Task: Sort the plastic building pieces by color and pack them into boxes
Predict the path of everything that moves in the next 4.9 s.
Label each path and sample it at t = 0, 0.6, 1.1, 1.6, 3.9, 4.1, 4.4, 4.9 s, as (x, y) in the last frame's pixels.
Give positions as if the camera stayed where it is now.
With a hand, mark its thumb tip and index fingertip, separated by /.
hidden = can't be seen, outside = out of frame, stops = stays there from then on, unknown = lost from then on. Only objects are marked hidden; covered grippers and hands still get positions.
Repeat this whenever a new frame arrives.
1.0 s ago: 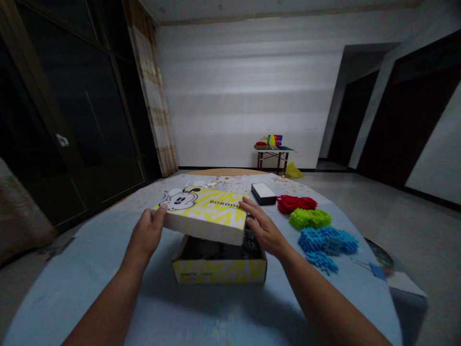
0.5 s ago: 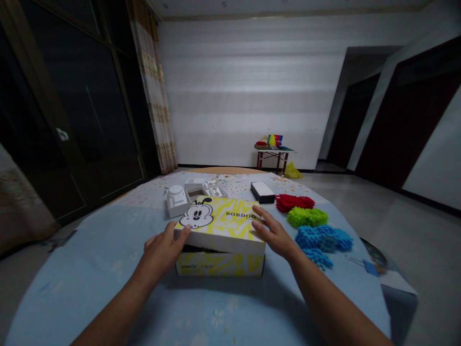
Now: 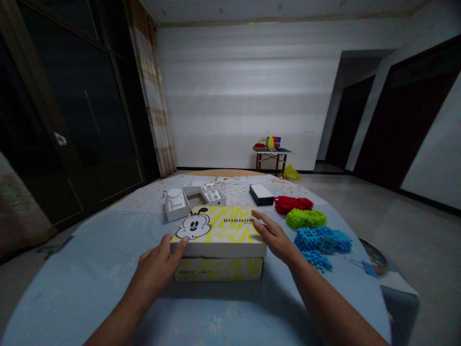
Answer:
yellow cartoon box lid: (218, 229) (219, 231) (216, 234) (216, 240) (219, 235) (224, 229) (244, 191) (239, 184)
yellow box base: (219, 269) (219, 269) (219, 269) (219, 269) (229, 275) (234, 266) (251, 217) (239, 202)
left hand: (185, 240)/(180, 245) (187, 238)/(181, 247) (185, 239)/(178, 250) (185, 248)/(177, 253) (194, 226)/(196, 223) (192, 229)/(194, 223) (202, 231)/(199, 220) (204, 236)/(202, 225)
right hand: (256, 223)/(252, 212) (251, 231)/(249, 215) (248, 238)/(248, 221) (244, 250)/(245, 226) (248, 229)/(248, 233) (256, 224)/(252, 228) (270, 194)/(267, 197) (254, 183)/(255, 189)

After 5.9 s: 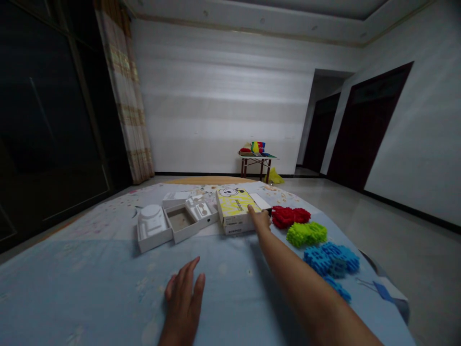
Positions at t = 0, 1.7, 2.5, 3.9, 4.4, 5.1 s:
yellow box base: (238, 227) (246, 222) stops
white box tray: (154, 234) (153, 285) (222, 286) (230, 271) (228, 265) (213, 254)
white molded insert: (152, 219) (154, 262) (216, 273) (248, 221) (252, 221) (253, 223)
left hand: (198, 280)/(199, 262) (209, 307)/(211, 274) (209, 292)/(193, 253) (209, 293)/(204, 289) (203, 289)/(201, 286) (192, 279)/(190, 278)
right hand: (245, 207)/(257, 205) (184, 278)/(182, 281) (225, 281)/(222, 257) (259, 231)/(260, 219) (263, 232)/(264, 219) (265, 233)/(265, 220)

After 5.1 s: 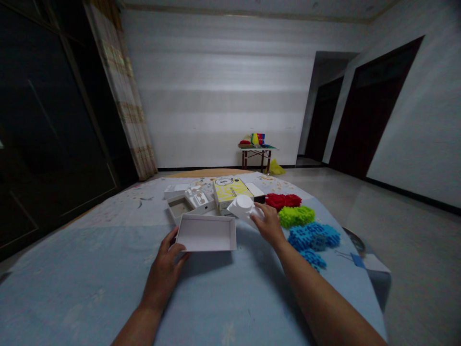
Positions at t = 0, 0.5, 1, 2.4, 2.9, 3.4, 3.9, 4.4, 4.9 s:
white box tray: (207, 234) (212, 242) (214, 251) (219, 236) (219, 228) stops
white molded insert: (244, 208) (228, 215) (211, 234) (216, 235) (216, 225) stops
white box with brown interior: (180, 209) (180, 209) (180, 209) (180, 209) (180, 209) (180, 209) (176, 218) (156, 304) (224, 268)
left hand: (188, 252)/(187, 252) (195, 255)/(192, 252) (198, 258)/(191, 241) (192, 254)/(187, 240) (187, 255)/(184, 245) (182, 226)/(176, 217) (170, 234)/(173, 232) (215, 278)/(210, 281) (232, 256)/(226, 247)
right hand: (253, 215)/(254, 205) (238, 222)/(238, 207) (219, 240)/(215, 224) (221, 252)/(215, 252) (221, 264)/(213, 251) (232, 275)/(224, 269) (232, 273)/(223, 270) (237, 259)/(232, 255) (246, 253)/(243, 244)

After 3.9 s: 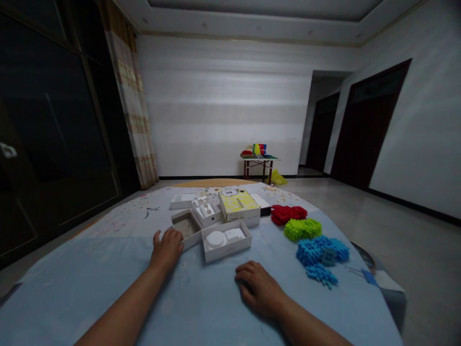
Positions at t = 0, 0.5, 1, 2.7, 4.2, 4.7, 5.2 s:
white box with brown interior: (185, 229) (171, 318) (237, 282) (256, 282) (227, 279) (222, 281) (222, 283)
stack of blue building pieces: (309, 251) (309, 251) (309, 251) (309, 251) (285, 252) (265, 259) (264, 258)
stack of blue building pieces: hidden hidden hidden hidden hidden (298, 264) (266, 266)
pile of blue building pieces: (331, 251) (331, 251) (331, 251) (331, 251) (304, 253) (294, 259) (294, 257)
flat blue building piece: (321, 275) (321, 275) (321, 275) (321, 275) (321, 275) (307, 277) (296, 277)
left hand: (181, 245)/(183, 242) (228, 291)/(224, 295) (246, 269)/(238, 260) (221, 261)/(220, 255) (208, 290)/(208, 248) (206, 275)/(202, 245) unknown
right hand: (244, 287)/(235, 284) (248, 272)/(243, 268) (257, 266)/(253, 257) unknown

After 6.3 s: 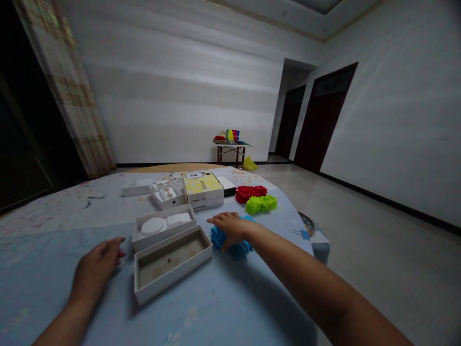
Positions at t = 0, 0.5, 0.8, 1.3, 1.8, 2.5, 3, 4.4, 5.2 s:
stack of blue building pieces: (219, 236) (221, 237) (201, 225) (154, 268) (153, 275) (155, 271) stops
stack of blue building pieces: (209, 238) (209, 238) (209, 238) (209, 238) (209, 238) (209, 238) (219, 239) (210, 220) (179, 256)
left hand: (124, 238)/(126, 241) (129, 239)/(132, 242) (127, 240)/(133, 240) (127, 240)/(135, 242) (126, 240)/(133, 246) (149, 249)/(151, 254) (145, 242)/(148, 245) (144, 242)/(149, 247) (146, 243)/(151, 248)
right hand: (224, 252)/(207, 221) (224, 247)/(212, 225) (200, 242)/(190, 213) (158, 286)/(142, 262) (153, 275)/(150, 265) (204, 224)/(197, 216) (227, 251)/(212, 231) (214, 233)/(206, 213) (186, 265)/(173, 250)

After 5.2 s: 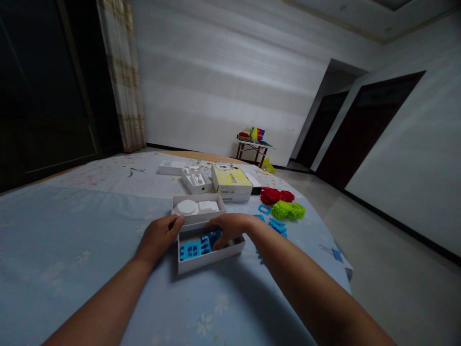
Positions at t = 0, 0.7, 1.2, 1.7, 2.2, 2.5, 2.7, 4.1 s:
blue square frame piece: (264, 209) (263, 209) (262, 209) (261, 203) (255, 215) (256, 215) (255, 216) (238, 206)
right hand: (218, 250)/(204, 232) (256, 203)/(251, 198) (262, 209)/(258, 208) (263, 199)/(256, 196) (254, 212)/(248, 209) (256, 227)/(249, 212) (255, 226)/(249, 213) (236, 216)/(237, 202)

